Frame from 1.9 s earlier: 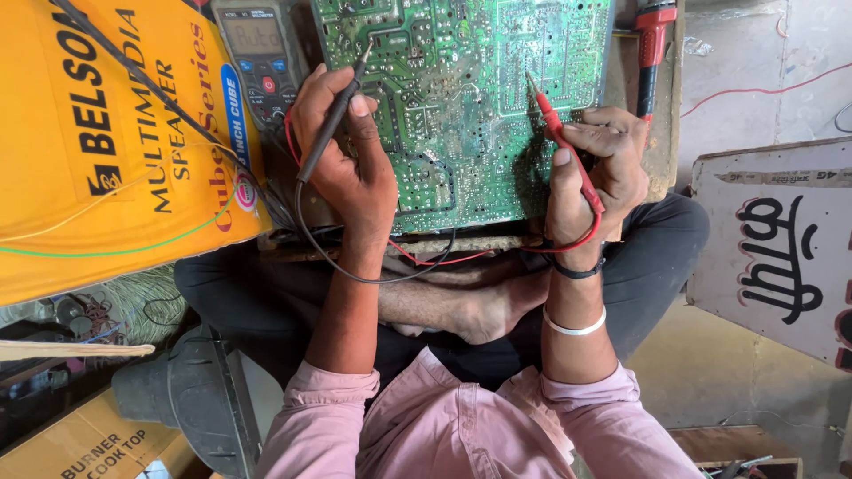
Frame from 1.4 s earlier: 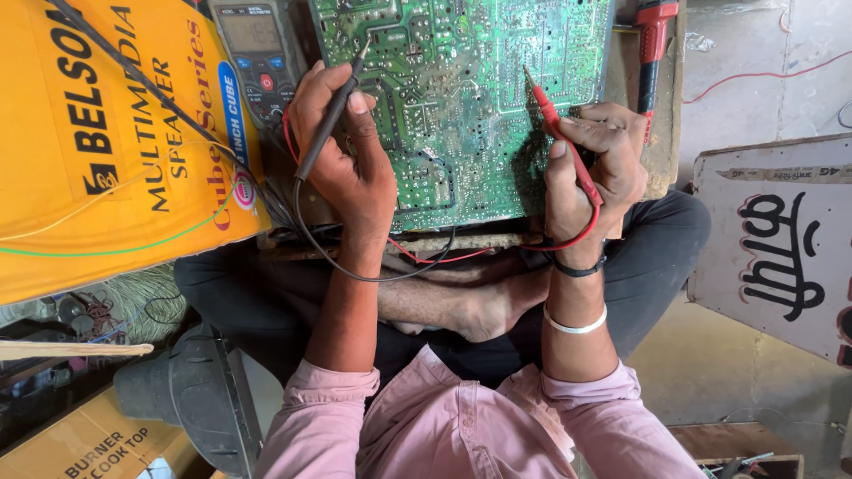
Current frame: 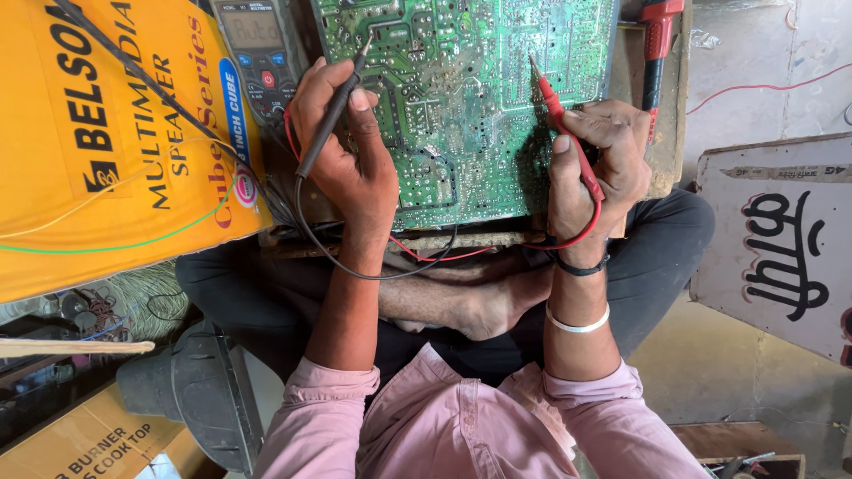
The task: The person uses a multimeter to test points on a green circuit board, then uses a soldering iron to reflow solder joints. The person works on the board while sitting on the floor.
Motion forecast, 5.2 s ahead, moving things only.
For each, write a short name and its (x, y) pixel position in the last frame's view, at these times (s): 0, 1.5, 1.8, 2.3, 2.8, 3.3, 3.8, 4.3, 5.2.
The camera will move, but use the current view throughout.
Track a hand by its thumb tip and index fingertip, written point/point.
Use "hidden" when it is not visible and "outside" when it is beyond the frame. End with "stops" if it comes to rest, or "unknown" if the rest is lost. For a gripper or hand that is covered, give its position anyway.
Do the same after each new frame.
red multimeter probe: (562, 125) (594, 121) (659, 117) (615, 136) (589, 143) (554, 143) (557, 149) (542, 141) (536, 143)
right hand: (555, 131)/(566, 120) (599, 132)/(604, 121) (661, 159)/(693, 97) (698, 198)/(686, 93) (678, 202)/(673, 91) (556, 142)/(562, 129) (544, 143)/(559, 128) (535, 148)/(544, 129) (527, 151)/(535, 132)

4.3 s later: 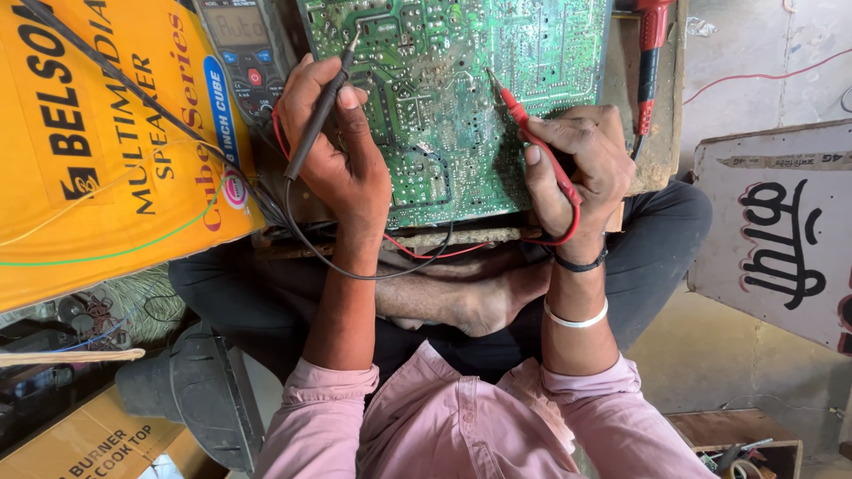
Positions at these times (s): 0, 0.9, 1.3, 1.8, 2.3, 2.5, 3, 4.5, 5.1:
black multimeter probe: (317, 118) (317, 119) (316, 117) (321, 117) (320, 129) (329, 105) (325, 102) (317, 122) (320, 125)
red multimeter probe: (534, 136) (527, 138) (527, 137) (551, 128) (568, 149) (570, 149) (568, 148) (519, 154) (506, 142)
left hand: (345, 95)/(331, 65) (344, 96)/(330, 66) (344, 96)/(330, 66) (349, 95)/(334, 64) (353, 99)/(336, 86) (353, 98)/(336, 85) (351, 92)/(333, 81) (343, 103)/(330, 76) (348, 98)/(334, 74)
right hand: (527, 143)/(535, 123) (519, 146)/(527, 126) (523, 144)/(526, 127) (547, 133)/(555, 115) (553, 149)/(560, 131) (556, 151)/(567, 129) (556, 152)/(569, 130) (517, 155)/(522, 147) (504, 157)/(510, 135)

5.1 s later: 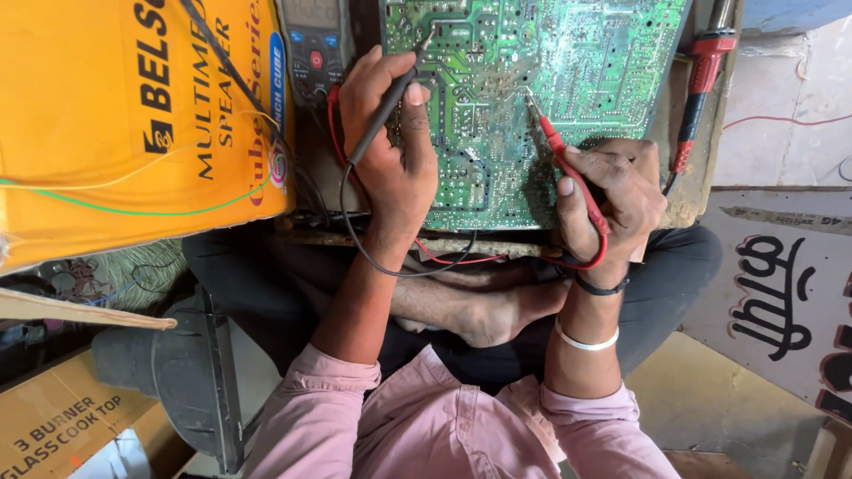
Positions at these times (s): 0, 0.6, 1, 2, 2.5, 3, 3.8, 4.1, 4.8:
red multimeter probe: (564, 157) (569, 157) (593, 175) (614, 181) (604, 188) (599, 180) (594, 172) (594, 162) (603, 175)
right hand: (560, 172)/(569, 151) (562, 170)/(574, 149) (578, 165)/(599, 159) (603, 155)/(612, 144) (589, 162)/(593, 151) (580, 155)/(587, 141) (576, 151)/(586, 134) (576, 147)/(592, 128) (587, 152)/(592, 138)

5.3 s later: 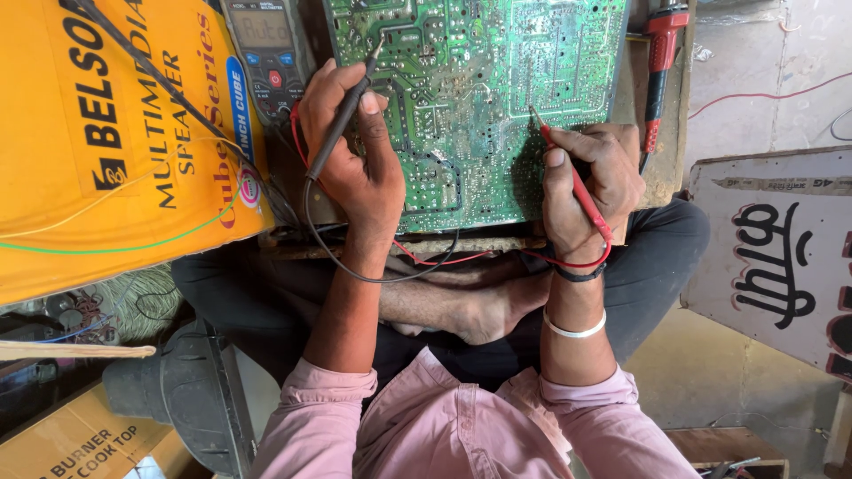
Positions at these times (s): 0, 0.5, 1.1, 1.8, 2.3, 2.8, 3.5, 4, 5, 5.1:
red multimeter probe: (568, 170) (569, 171) (566, 169) (596, 183) (584, 178) (584, 179) (593, 182) (591, 190) (571, 188) (565, 189)
right hand: (552, 147)/(555, 131) (554, 149)/(557, 133) (549, 148)/(553, 132) (591, 151)/(584, 137) (578, 146)/(571, 135) (578, 147)/(572, 134) (584, 148)/(581, 136) (582, 157)/(579, 142) (553, 165)/(569, 141) (543, 167)/(577, 155)

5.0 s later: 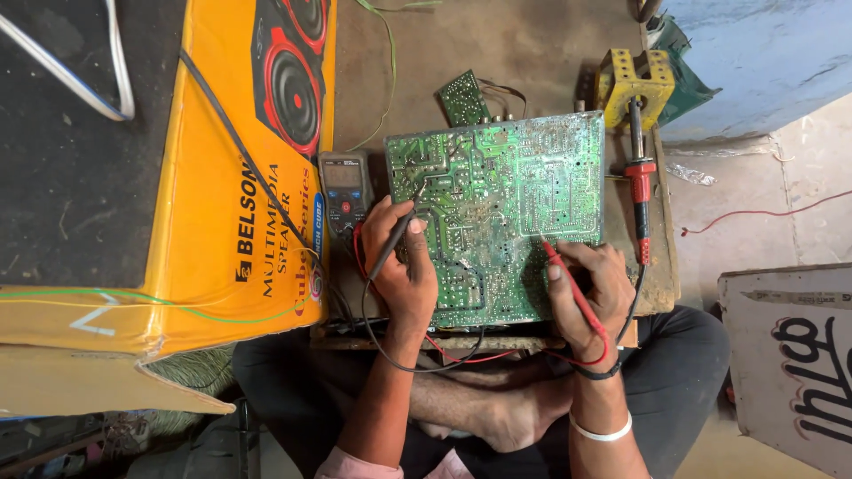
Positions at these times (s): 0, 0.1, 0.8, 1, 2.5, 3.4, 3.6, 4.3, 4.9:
red multimeter probe: (570, 283) (564, 284) (537, 224) (534, 222) (544, 216) (544, 214) (543, 210) (549, 221) (558, 230)
left hand: (415, 223)/(407, 208) (415, 225)/(407, 208) (410, 225)/(405, 209) (412, 224)/(406, 208) (407, 228)/(405, 210) (407, 227)/(403, 206) (408, 227)/(404, 206) (407, 222)/(399, 204) (400, 223)/(389, 204)
right hand: (554, 265)/(565, 247) (545, 267)/(570, 258) (538, 263)/(548, 239) (539, 264)/(549, 229) (553, 258)/(560, 232) (554, 255)/(560, 229) (553, 254)/(559, 228) (554, 258)/(559, 232) (555, 267)/(567, 237)

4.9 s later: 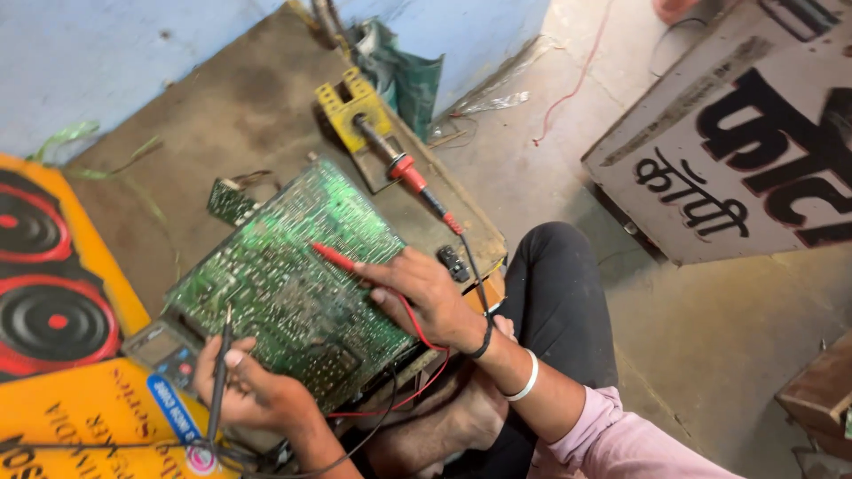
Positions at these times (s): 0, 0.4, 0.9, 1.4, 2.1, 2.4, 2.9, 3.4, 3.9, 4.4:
red multimeter probe: (349, 265) (356, 266) (343, 258) (329, 275) (337, 289) (333, 287) (332, 299) (369, 262) (380, 249) (403, 295)
right hand: (374, 293)/(358, 266) (381, 281)/(374, 266) (370, 273)/(364, 254) (358, 290)/(350, 272) (359, 297)/(356, 283) (356, 295)/(354, 277) (351, 325)/(346, 285) (378, 274)/(389, 260) (406, 268)/(388, 234) (416, 312)/(407, 283)

